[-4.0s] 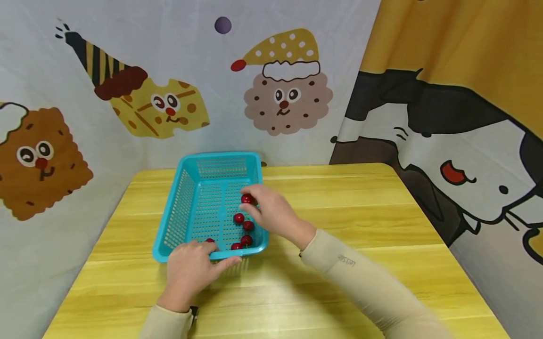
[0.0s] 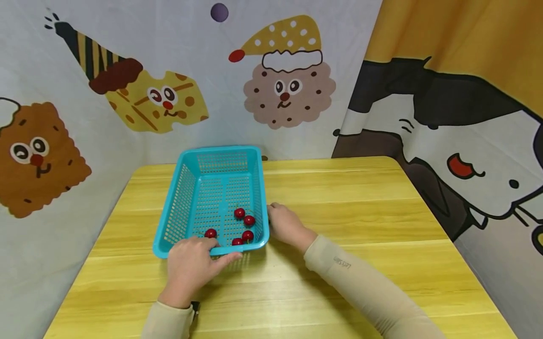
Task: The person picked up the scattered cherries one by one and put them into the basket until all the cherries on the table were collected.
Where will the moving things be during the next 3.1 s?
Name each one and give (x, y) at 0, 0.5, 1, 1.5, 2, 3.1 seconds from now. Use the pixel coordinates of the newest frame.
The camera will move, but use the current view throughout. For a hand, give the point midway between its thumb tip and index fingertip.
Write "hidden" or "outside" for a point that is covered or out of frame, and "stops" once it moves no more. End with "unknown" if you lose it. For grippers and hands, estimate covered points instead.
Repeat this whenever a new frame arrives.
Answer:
red cherry: hidden hidden hidden (310, 152) (260, 182) (241, 216)
right hand: (265, 218) (265, 221) (266, 218) (300, 151) (252, 181) (234, 219)

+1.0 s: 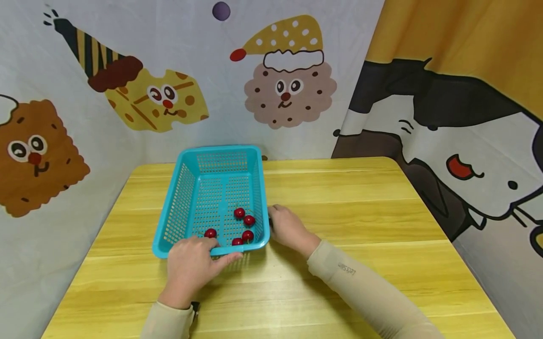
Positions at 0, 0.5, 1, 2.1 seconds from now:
red cherry: hidden (311, 152) (262, 182) (242, 216)
right hand: (266, 218) (302, 151) (254, 181) (235, 219)

